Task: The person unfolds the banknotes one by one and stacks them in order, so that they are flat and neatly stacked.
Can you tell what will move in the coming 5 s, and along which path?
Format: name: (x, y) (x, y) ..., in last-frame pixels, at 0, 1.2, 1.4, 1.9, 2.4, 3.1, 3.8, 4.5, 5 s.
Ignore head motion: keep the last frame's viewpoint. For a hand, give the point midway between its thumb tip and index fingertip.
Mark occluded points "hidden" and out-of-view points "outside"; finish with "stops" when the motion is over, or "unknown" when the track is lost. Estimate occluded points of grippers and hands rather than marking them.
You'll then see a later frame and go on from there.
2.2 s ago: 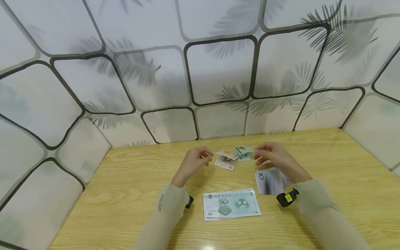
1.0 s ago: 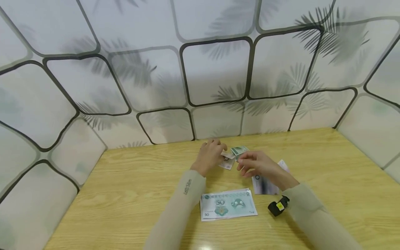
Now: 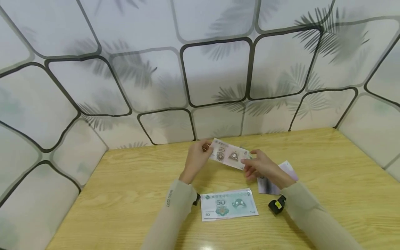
pale pink 20 banknote: (229, 154) (226, 160) (226, 162) (228, 168) (227, 171) (227, 175) (229, 184) (229, 194) (230, 198)
left hand: (213, 146) (205, 159) (205, 161) (210, 169) (211, 168) (207, 176) (206, 177) (207, 188) (208, 193)
right hand: (246, 155) (246, 161) (249, 164) (244, 164) (240, 166) (246, 173) (252, 181) (250, 191) (250, 194)

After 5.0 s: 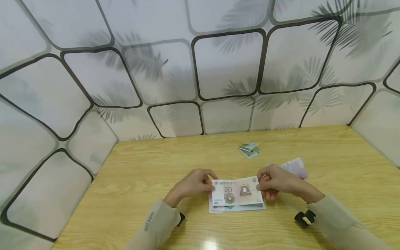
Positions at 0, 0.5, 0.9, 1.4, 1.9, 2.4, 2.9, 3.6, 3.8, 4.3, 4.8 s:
blue 10 banknote: (281, 167) (281, 167) (281, 167) (281, 167) (281, 167) (281, 167) (281, 167) (281, 167) (281, 167) (280, 175) (274, 174)
left hand: (215, 185) (215, 186) (213, 187) (211, 189) (212, 189) (212, 182) (221, 170) (240, 170) (244, 170) (249, 169) (250, 167)
right hand: (257, 188) (256, 190) (255, 191) (258, 191) (255, 187) (260, 175) (285, 160) (293, 167) (292, 169) (285, 172) (281, 170)

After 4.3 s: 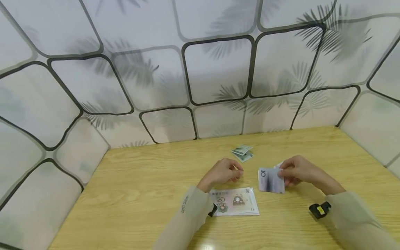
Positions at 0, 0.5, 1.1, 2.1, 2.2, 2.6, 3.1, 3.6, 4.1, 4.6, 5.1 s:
blue 10 banknote: (271, 180) (264, 179) (256, 178) (249, 162) (249, 162) (246, 165) (241, 170) (234, 177) (233, 182) (233, 180) (234, 178)
left hand: (243, 172) (244, 171) (242, 172) (225, 161) (224, 161) (220, 163) (219, 167) (221, 169) (226, 171) (219, 169) (213, 170)
right hand: (277, 175) (273, 173) (272, 169) (267, 163) (267, 162) (264, 164) (260, 165) (248, 171) (243, 175) (252, 176) (252, 172)

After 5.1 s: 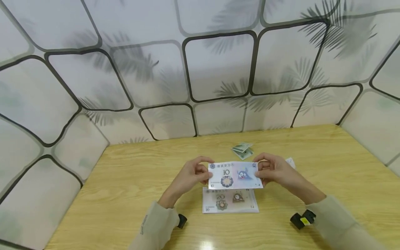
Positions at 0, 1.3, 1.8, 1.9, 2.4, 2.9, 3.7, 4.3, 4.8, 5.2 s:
blue 10 banknote: (235, 176) (231, 195) (230, 197) (229, 198) (230, 199) stops
left hand: (213, 168) (210, 188) (209, 190) (209, 190) (209, 190) (210, 188) (210, 186) (229, 171) (241, 167) (244, 168)
right hand: (252, 170) (247, 185) (246, 187) (245, 187) (250, 186) (267, 173) (281, 169) (294, 165) (294, 160) (290, 163)

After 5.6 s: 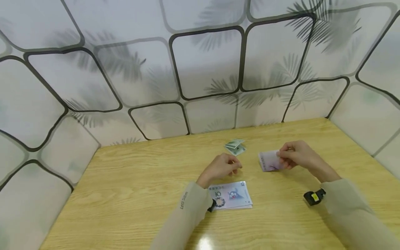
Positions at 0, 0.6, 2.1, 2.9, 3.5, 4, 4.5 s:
purple 5 banknote: (271, 161) (250, 160) (238, 157) (231, 169) (229, 169) (227, 171) (225, 183)
left hand: (241, 166) (244, 158) (219, 155) (220, 162) (218, 163) (206, 167) (205, 177)
right hand: (277, 157) (252, 164) (258, 154) (244, 166) (240, 167) (245, 171) (243, 179)

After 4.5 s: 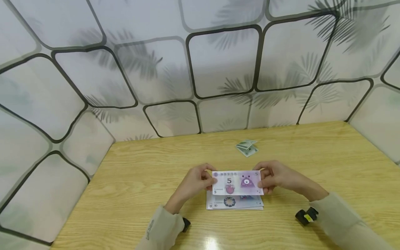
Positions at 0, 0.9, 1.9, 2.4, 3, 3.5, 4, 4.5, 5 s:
purple 5 banknote: (237, 183) (235, 193) stops
left hand: (216, 176) (214, 187) (219, 175) (231, 161) (240, 152) (236, 144) (247, 144) (248, 145) (241, 141)
right hand: (255, 180) (251, 188) (260, 171) (262, 157) (262, 153) (261, 154) (261, 151) stops

